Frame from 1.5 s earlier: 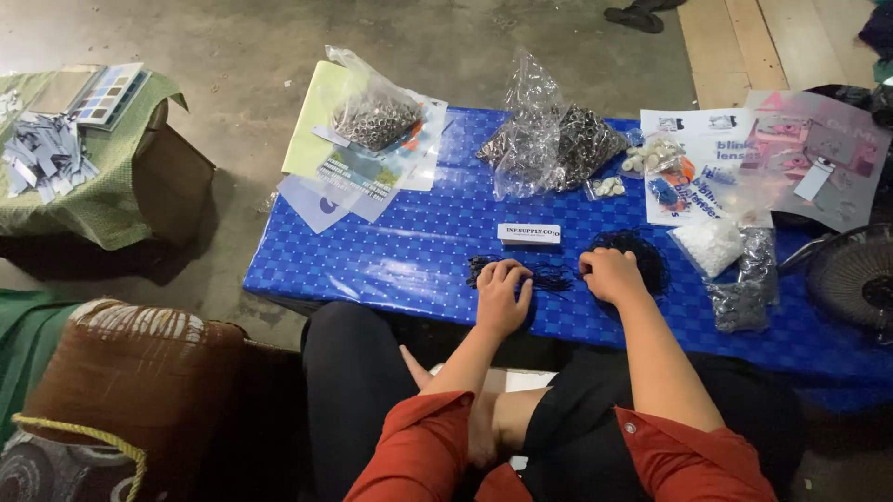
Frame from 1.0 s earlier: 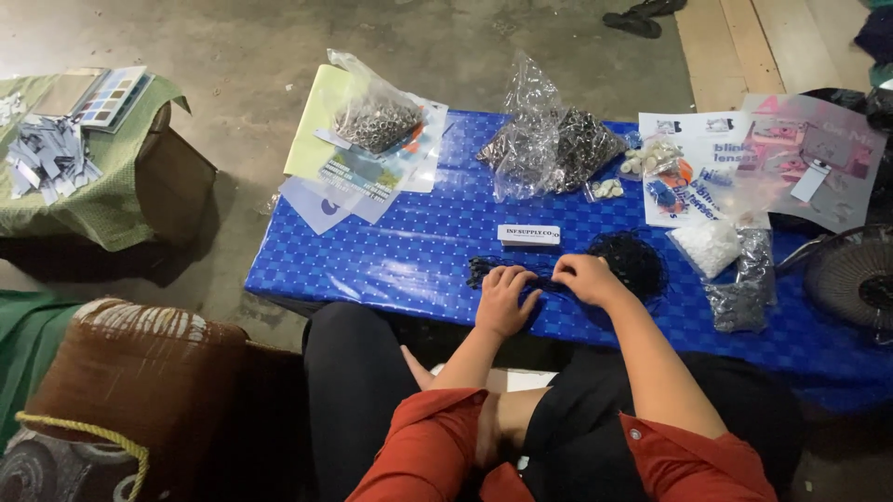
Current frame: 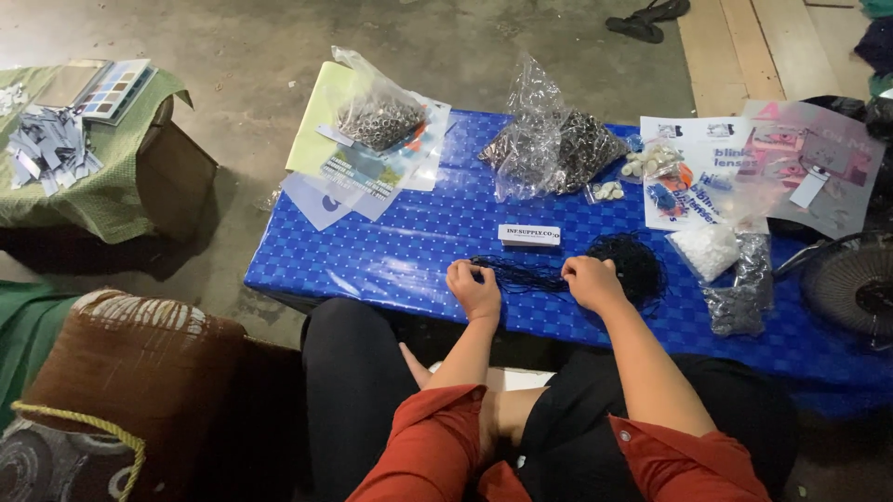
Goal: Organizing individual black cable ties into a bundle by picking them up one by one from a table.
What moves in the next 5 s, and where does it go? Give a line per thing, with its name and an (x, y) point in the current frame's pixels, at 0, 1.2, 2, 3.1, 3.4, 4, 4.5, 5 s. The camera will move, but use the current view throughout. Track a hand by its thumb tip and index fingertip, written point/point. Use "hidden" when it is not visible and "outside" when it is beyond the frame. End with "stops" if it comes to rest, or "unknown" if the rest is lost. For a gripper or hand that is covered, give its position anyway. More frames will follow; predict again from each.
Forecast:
black cable tie: hidden hidden hidden hidden hidden hidden (575, 254) (535, 275)
left hand: (481, 271)/(478, 275) (529, 289)/(533, 279) (533, 283)/(528, 281) (488, 270)/(483, 268) (487, 272)/(480, 256) (500, 276)/(504, 267) (511, 280)/(514, 271) (533, 286)/(533, 281)
right hand: (565, 274)/(564, 278) (573, 271)/(576, 276) (556, 280)/(557, 286) (618, 264)/(610, 260) (639, 248)/(635, 241) (619, 268)/(615, 267) (581, 251)/(580, 249) (544, 277)/(534, 268)

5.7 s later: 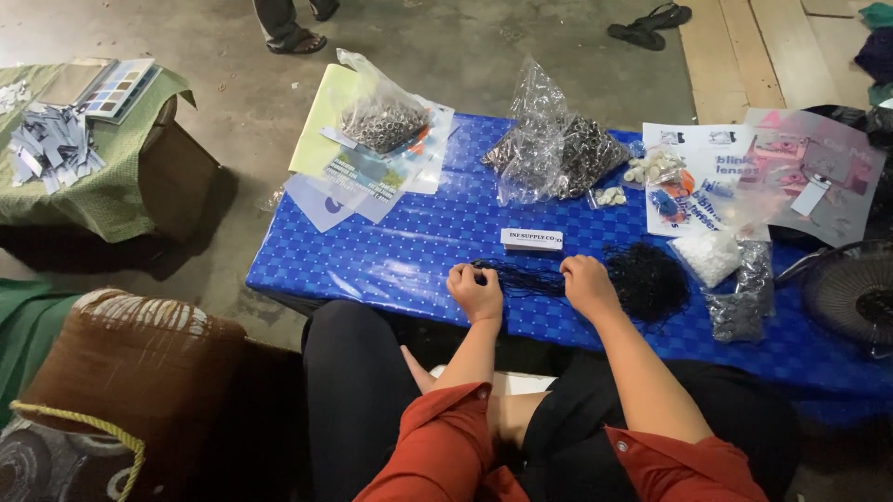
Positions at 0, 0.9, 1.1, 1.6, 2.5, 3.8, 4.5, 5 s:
left hand: (484, 272)/(481, 280) (491, 273)/(489, 265) (496, 276)/(497, 265) (506, 278)/(510, 273) (493, 270)/(491, 276) (519, 289)/(524, 283) (536, 292)/(534, 285) (522, 286)/(516, 287)
right hand: (566, 273)/(562, 274) (634, 257)/(629, 256) (617, 265)/(614, 263) (577, 262)/(576, 261) (576, 271)/(575, 273) (610, 266)/(607, 269) (542, 287)/(539, 283) (564, 288)/(560, 284)

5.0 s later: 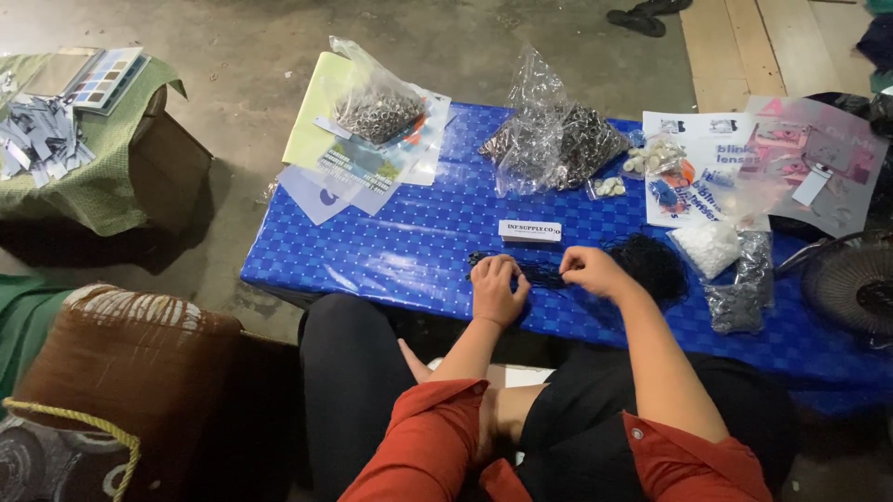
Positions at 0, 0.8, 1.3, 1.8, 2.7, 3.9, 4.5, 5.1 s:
black cable tie: hidden hidden hidden (584, 266) (536, 274) (535, 267) hidden hidden
left hand: (522, 277)/(515, 278) (493, 269)/(494, 265) (490, 269)/(492, 268) (513, 280)/(517, 272) (535, 280)/(530, 276) (488, 266)/(494, 266) stops
right hand: (564, 280)/(560, 275) (587, 275)/(581, 274) (640, 267)/(632, 267) (592, 272)/(590, 274) (539, 274)/(544, 280) (577, 269)/(575, 271) (619, 264)/(614, 271) (671, 217)/(679, 214)

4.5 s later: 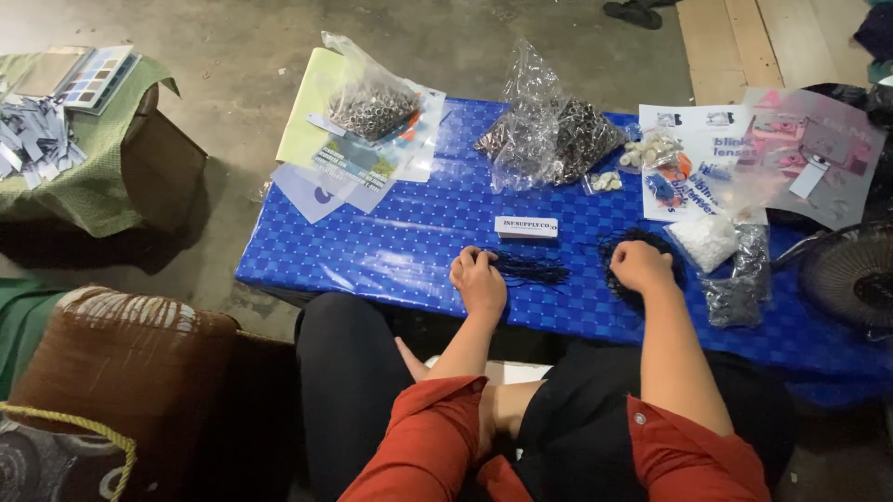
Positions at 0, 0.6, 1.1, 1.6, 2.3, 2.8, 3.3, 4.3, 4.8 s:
tangled pile of black cable ties: (625, 271) (625, 271) (625, 271) (644, 271) (658, 268) stops
black cable tie: hidden hidden hidden hidden hidden (612, 250) (597, 249) (525, 260) hidden
left hand: (487, 268)/(493, 265) (491, 267)/(494, 264) (497, 266)/(504, 262) (598, 291)/(605, 258) (609, 263)/(617, 254) (605, 252)/(613, 242) (578, 249)/(579, 244) (475, 264)/(479, 262) (533, 269)/(539, 266)
right hand: (616, 260)/(612, 267) (668, 213)/(676, 210) (664, 241)/(671, 234) (621, 271)/(618, 261) (651, 262)/(660, 251) (614, 265)/(608, 249) (616, 252)/(614, 248) (575, 268)/(571, 263) (605, 265)/(599, 260)

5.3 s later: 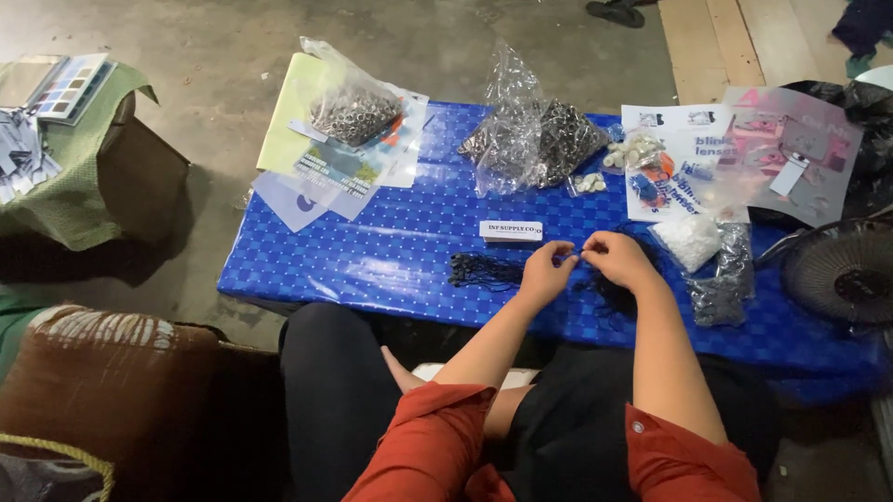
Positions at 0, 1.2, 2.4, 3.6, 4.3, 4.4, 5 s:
black cable tie: (579, 255) (521, 255) hidden hidden hidden hidden hidden
black cable tie: hidden hidden hidden (552, 269) (512, 265) (508, 268) (501, 274)
left hand: (573, 257)/(572, 247) (474, 249)/(468, 245) (511, 271)/(517, 266) (559, 270)/(556, 275) (471, 263)/(467, 267) (463, 266)/(460, 270) (456, 272)/(453, 277)
right hand: (587, 254)/(583, 256) (584, 259)/(577, 260) (576, 295)/(577, 289) (557, 270)/(550, 266) (559, 267)/(555, 274) (558, 269)/(555, 276) (551, 274)/(552, 282)

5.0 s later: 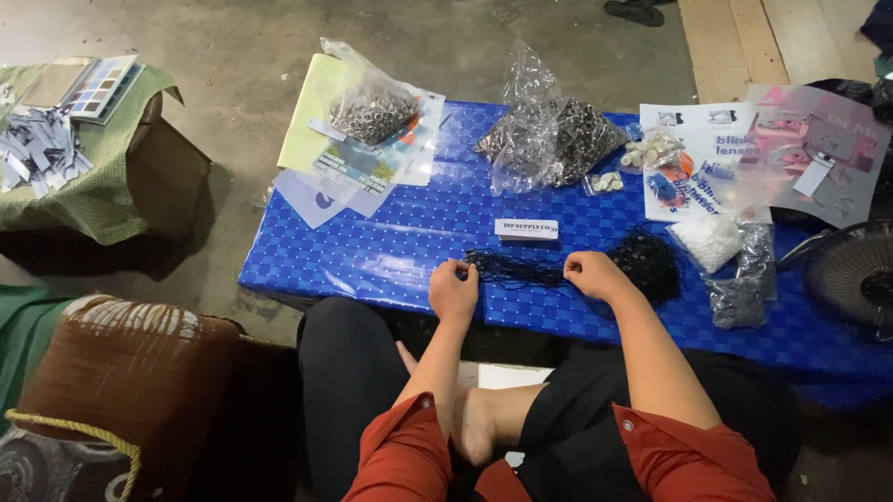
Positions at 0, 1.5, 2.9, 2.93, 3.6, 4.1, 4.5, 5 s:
black cable tie: hidden (557, 266) (516, 268) (516, 268) hidden hidden hidden hidden
black cable tie: hidden hidden hidden hidden (589, 263) (563, 259) (559, 262) (532, 257)
left hand: (471, 269)/(469, 274) (549, 265)/(549, 268) (471, 271)/(467, 271) (470, 270)/(466, 271) (481, 263)/(482, 261) (558, 262)/(558, 253) (562, 266)/(557, 260) (499, 255)/(502, 247)
right hand: (566, 272)/(567, 281) (565, 268)/(564, 273) (565, 273)/(564, 276) (568, 271)/(567, 273) (592, 268)/(590, 262) (570, 261)/(567, 259) stops

